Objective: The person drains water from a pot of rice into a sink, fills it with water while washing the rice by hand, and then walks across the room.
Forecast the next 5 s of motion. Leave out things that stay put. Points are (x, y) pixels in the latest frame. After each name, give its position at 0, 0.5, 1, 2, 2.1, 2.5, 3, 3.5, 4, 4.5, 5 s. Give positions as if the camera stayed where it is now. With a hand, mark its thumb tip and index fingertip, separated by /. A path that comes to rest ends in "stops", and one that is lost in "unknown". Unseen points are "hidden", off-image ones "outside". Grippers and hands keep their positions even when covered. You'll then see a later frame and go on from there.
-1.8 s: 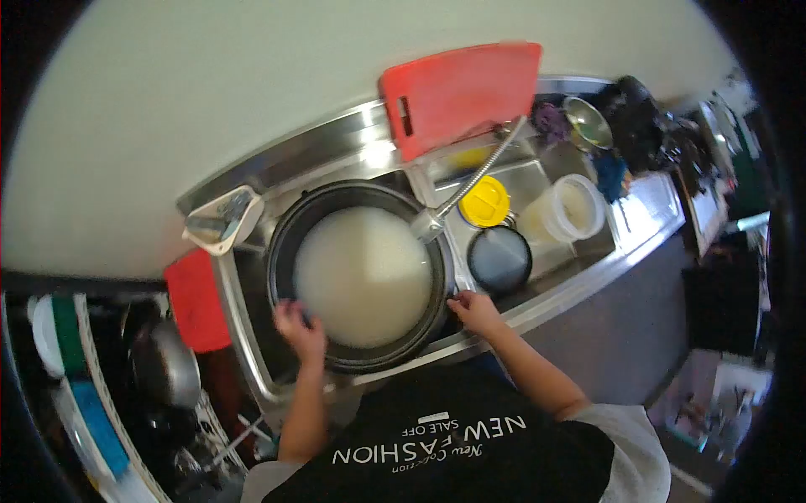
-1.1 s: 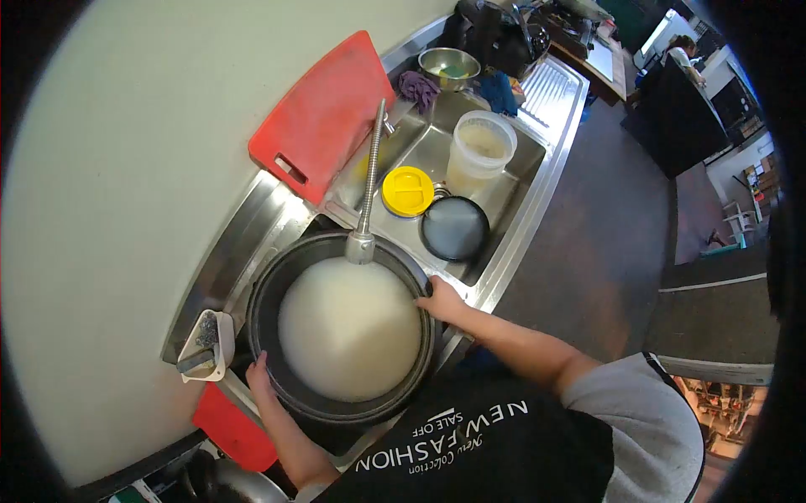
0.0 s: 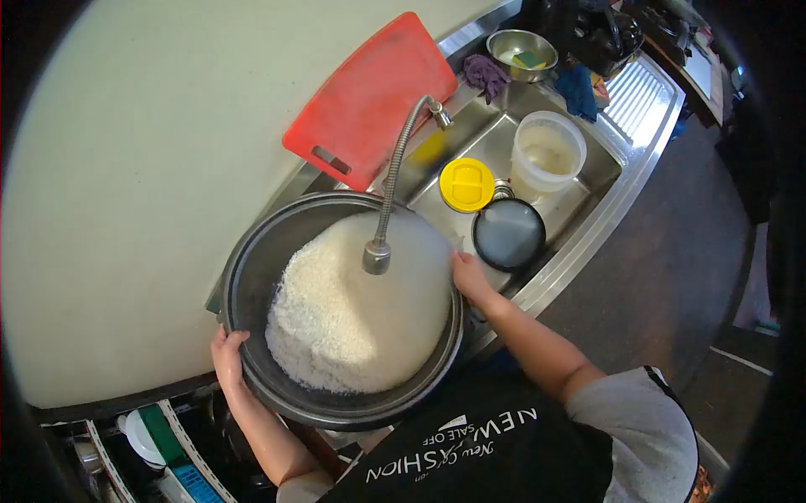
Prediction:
left hand: (242, 335)/(241, 321) (244, 331)/(244, 318) (243, 330)/(243, 316) (245, 325)/(243, 311) (245, 324)/(242, 310) (246, 323)/(242, 315) (247, 320)/(246, 311) (241, 315)/(242, 311) (243, 308)/(245, 310) (233, 309)/(238, 306) (241, 319)/(243, 315)

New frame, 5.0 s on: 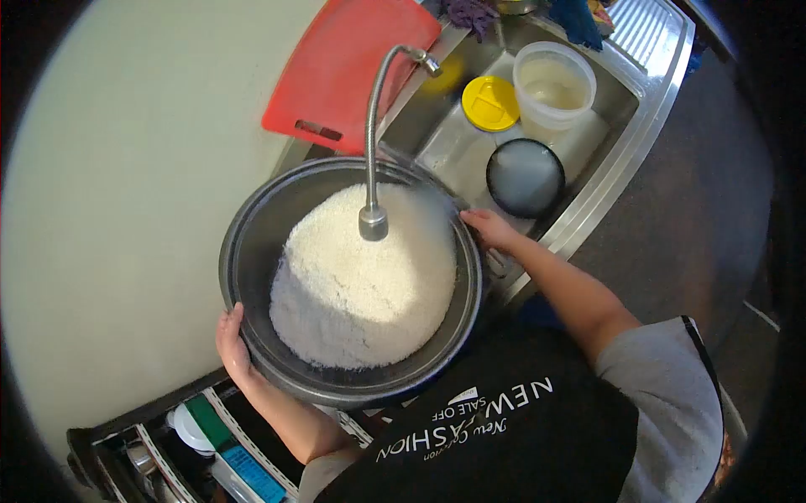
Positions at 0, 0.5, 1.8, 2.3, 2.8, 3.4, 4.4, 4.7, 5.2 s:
large dark pot of rice: (350, 282) (366, 289) (386, 275) (372, 288) stops
left hand: (236, 307)/(240, 302) (287, 330)/(286, 312) (320, 318)/(304, 313) (333, 312)/(322, 295) (406, 253)/(400, 238) (419, 207)/(416, 208) (418, 287)/(400, 267) (390, 289)/(374, 269) (430, 282)/(427, 263)
right hand: (461, 212)/(458, 224) (445, 234)/(459, 240) (406, 194)/(407, 184) (389, 232)/(386, 235) (463, 249)/(460, 240) (482, 272)/(502, 264) (470, 270)/(482, 245) stops

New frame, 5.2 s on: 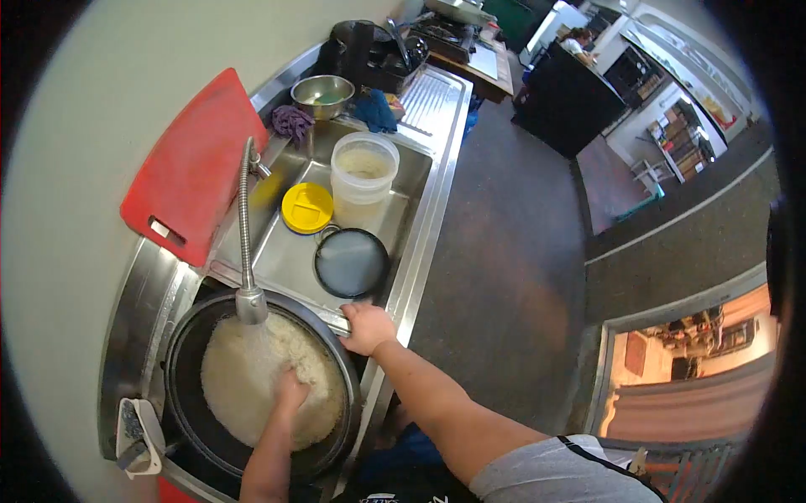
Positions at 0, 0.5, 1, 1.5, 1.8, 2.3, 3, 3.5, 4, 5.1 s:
left hand: (306, 378)/(295, 364) (212, 329)/(211, 329) (285, 322)/(280, 324) (332, 399)/(322, 383) (316, 435)/(310, 413) (266, 435)/(252, 404) (280, 438)/(267, 409) (305, 414)/(288, 391) (310, 384)/(297, 370) (274, 314)/(273, 312)

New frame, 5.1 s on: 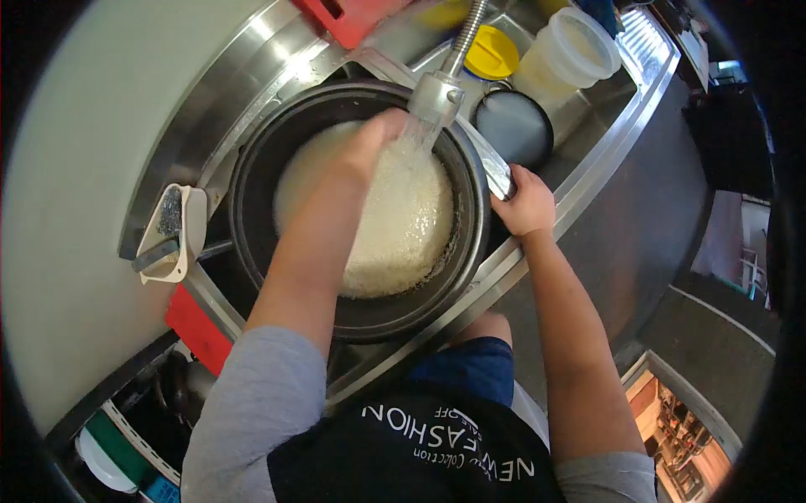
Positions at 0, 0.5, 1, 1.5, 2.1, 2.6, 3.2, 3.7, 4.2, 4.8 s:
left hand: (409, 137)/(406, 135) (393, 278)/(414, 261) (372, 219)/(361, 200) (346, 243)/(336, 224) (357, 261)/(356, 232) (418, 249)/(432, 226) (384, 116)/(375, 115) (433, 237)/(442, 221) (318, 129)/(324, 135) (365, 165)/(356, 161)

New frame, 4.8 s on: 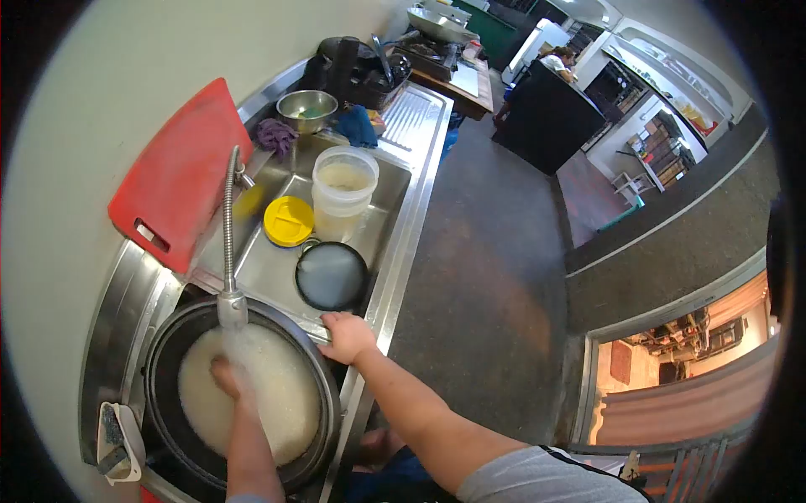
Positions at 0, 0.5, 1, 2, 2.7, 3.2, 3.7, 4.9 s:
left hand: (233, 358)/(227, 357) (236, 365)/(225, 360) (216, 344)/(209, 341) (302, 351)/(293, 340) (277, 384)/(273, 361) (236, 384)/(224, 359) (287, 375)/(279, 371) (268, 367)/(282, 374)

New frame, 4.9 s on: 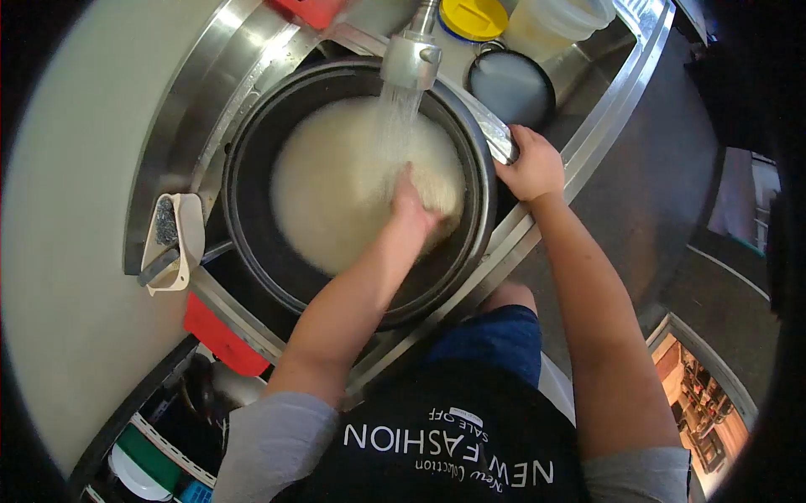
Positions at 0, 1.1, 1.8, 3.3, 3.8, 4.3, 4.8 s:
left hand: (405, 165)/(415, 177) (408, 136)/(387, 123) (357, 248)/(365, 214) (400, 189)/(360, 169) (416, 266)/(404, 264) (417, 263)/(407, 263) (391, 186)/(397, 182)
right hand: (498, 157)/(511, 131) (498, 157)/(514, 136) (497, 157)/(514, 133) outside outside outside (453, 171)/(434, 164)

